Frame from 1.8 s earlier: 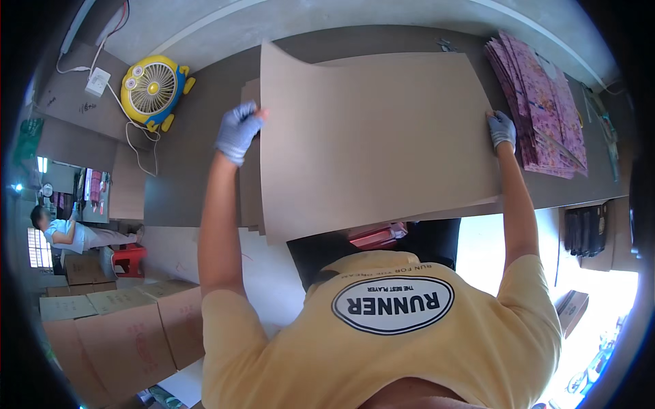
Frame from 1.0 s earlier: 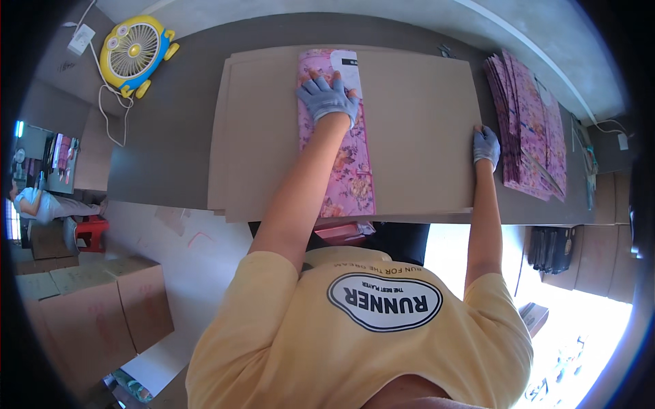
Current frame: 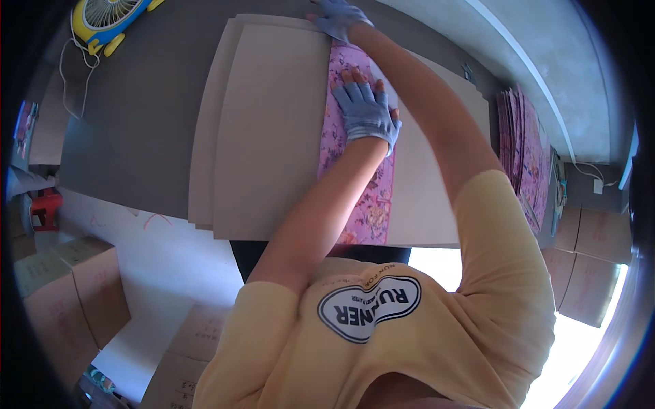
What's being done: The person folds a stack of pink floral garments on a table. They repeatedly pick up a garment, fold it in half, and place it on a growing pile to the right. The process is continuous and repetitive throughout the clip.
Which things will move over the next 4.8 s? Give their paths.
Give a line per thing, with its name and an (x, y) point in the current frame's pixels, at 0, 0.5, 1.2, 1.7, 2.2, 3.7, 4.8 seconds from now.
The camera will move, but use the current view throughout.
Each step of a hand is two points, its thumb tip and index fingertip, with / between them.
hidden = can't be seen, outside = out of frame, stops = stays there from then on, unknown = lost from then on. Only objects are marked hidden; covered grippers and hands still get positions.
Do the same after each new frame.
pink floral paper garment with brown backing: (407, 164) (379, 157) (385, 175) (387, 163) (380, 184) (390, 135) (396, 174)
left hand: (392, 111)/(377, 78) (384, 240)/(388, 205) (370, 233)/(385, 208) (379, 238)/(385, 215) (311, 194)/(311, 198) (387, 222)/(382, 187) (395, 241)/(399, 204)
right hand: (309, 17)/outside (288, 21)/outside (268, 146)/(249, 102) (264, 232)/(237, 196) (275, 85)/(283, 48) (277, 146)/(258, 129) (274, 131)/(259, 104)

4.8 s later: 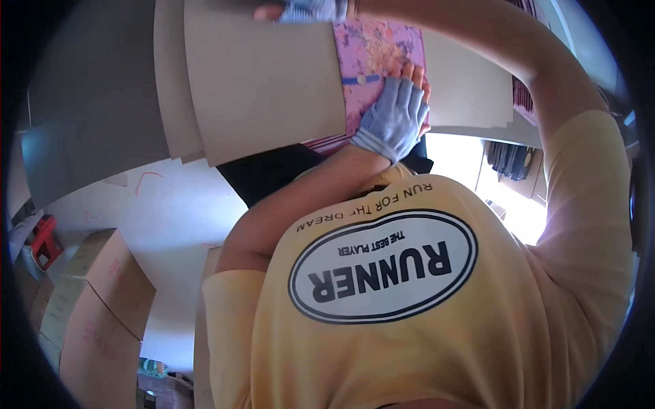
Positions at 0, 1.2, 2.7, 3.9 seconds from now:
pink floral paper garment with brown backing: (414, 51) (393, 27) (358, 62) (389, 46)
left hand: (423, 127)/(424, 84) (418, 131)/(425, 93) (169, 112)/(173, 99) (388, 21)/outside

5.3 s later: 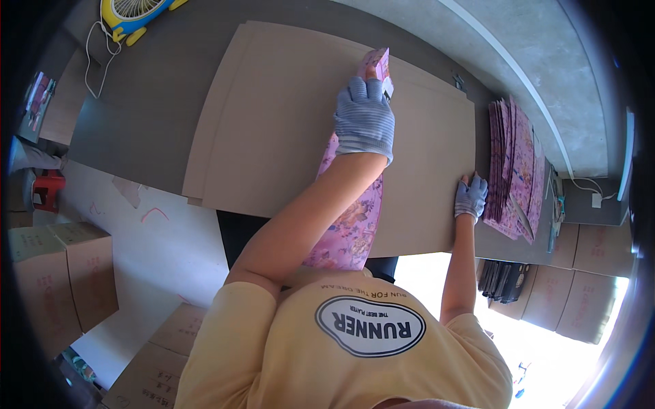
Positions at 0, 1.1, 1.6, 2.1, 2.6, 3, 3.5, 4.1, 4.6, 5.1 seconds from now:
pink floral paper garment with brown backing: (404, 164) (378, 189) (395, 178) (382, 184) (357, 185) (361, 183) (362, 164) (376, 152) (375, 148) (368, 157)
left hand: (377, 98)/(368, 72) (349, 85)/(340, 66) (365, 98)/(360, 76) (377, 87)/(370, 66) (371, 71)/(371, 56) (388, 84)/(389, 54) (379, 107)/(378, 77) (385, 111)/(373, 77) (388, 118)/(378, 85) (394, 122)/(384, 90)
right hand: (463, 178)/(476, 173) (466, 205)/(473, 198) (481, 208)/(486, 203) (466, 209)/(470, 174) (372, 200)/(383, 160) (369, 198)/(379, 163) (362, 196)/(371, 163) (356, 199)/(366, 164) (402, 148)/(411, 124) (416, 64)/(419, 52)

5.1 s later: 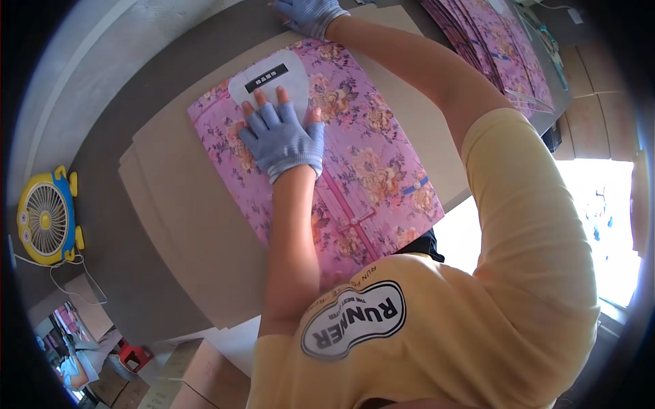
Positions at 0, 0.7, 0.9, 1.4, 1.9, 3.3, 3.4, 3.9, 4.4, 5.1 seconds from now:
pink floral paper garment with brown backing: (322, 158) (335, 176) (344, 182) (334, 171) (382, 185) (393, 195) (386, 194) (380, 195) (387, 184) (380, 172)
right hand: (287, 21)/(279, 5) (390, 254)/(385, 227) (397, 251)/(393, 229) (413, 242)/(416, 216) (408, 214)/(393, 215) (442, 194)/(434, 179) (453, 194)/(445, 180) (445, 210)/(441, 199) (402, 230)/(393, 226) (379, 240)/(369, 236)

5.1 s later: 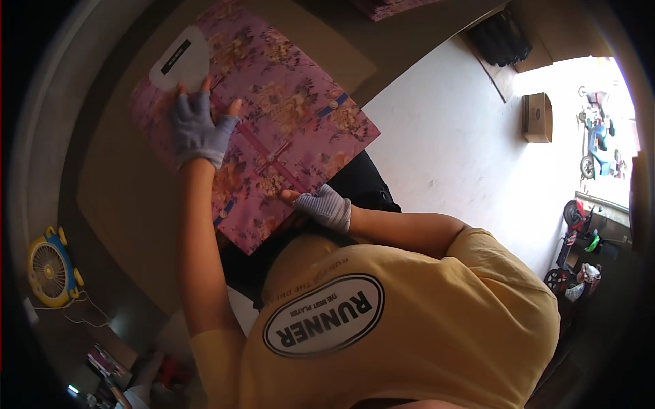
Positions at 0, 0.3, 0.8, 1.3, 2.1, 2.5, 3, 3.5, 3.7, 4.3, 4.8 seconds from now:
pink floral paper garment with brown backing: (254, 123) (253, 122) outside outside outside stops
pink floral paper garment with brown backing: (138, 194) (138, 194) (138, 194) (138, 194) (138, 194) (138, 194) (138, 194) (138, 194) (138, 194) (237, 123) (193, 110)
left hand: (237, 105)/(206, 76) (226, 94)/(199, 79) (213, 107)/(175, 77) (239, 148)/(222, 119) (245, 152)/(229, 127) (285, 23)/outside outside outside outside outside (146, 201)/(124, 209)
right hand: (282, 195)/(279, 194) (282, 200)/(278, 200) outside outside (280, 38)/(295, 13) (271, 37)/(280, 26) (248, 47)/(249, 42) (255, 42)/(258, 40) (258, 52)/(255, 43) (267, 55)/(255, 34) (289, 28)/(287, 7)

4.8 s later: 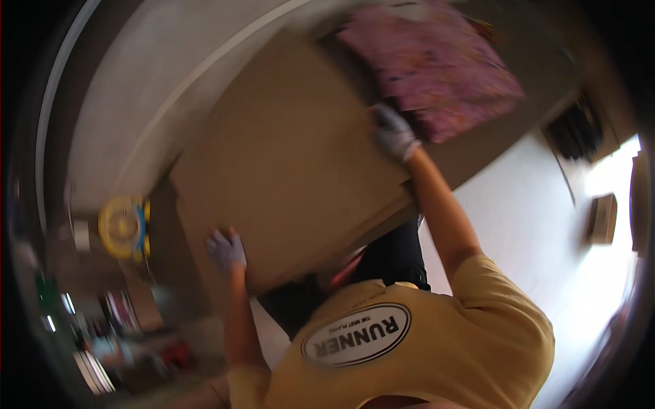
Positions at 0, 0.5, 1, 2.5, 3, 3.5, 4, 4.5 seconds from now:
pink floral paper garment with brown backing: (292, 169) (266, 180) (277, 197) (280, 199) (282, 199) (295, 204) (273, 207) (280, 212)
left hand: (234, 218)/(214, 214) (205, 219)/(196, 221) (205, 215)/(201, 218) (264, 175)/(252, 160) (278, 176)/(266, 157) (277, 172)/(267, 151) (285, 172)/(271, 154) (300, 178)/(283, 160)
right hand: (378, 125)/(377, 106) (409, 108)/(402, 91) (405, 105)/(405, 98) (286, 195)/(287, 158) (293, 173)/(287, 151) (284, 126)/(276, 102) (337, 248)/(339, 228) (199, 164)/(194, 147)

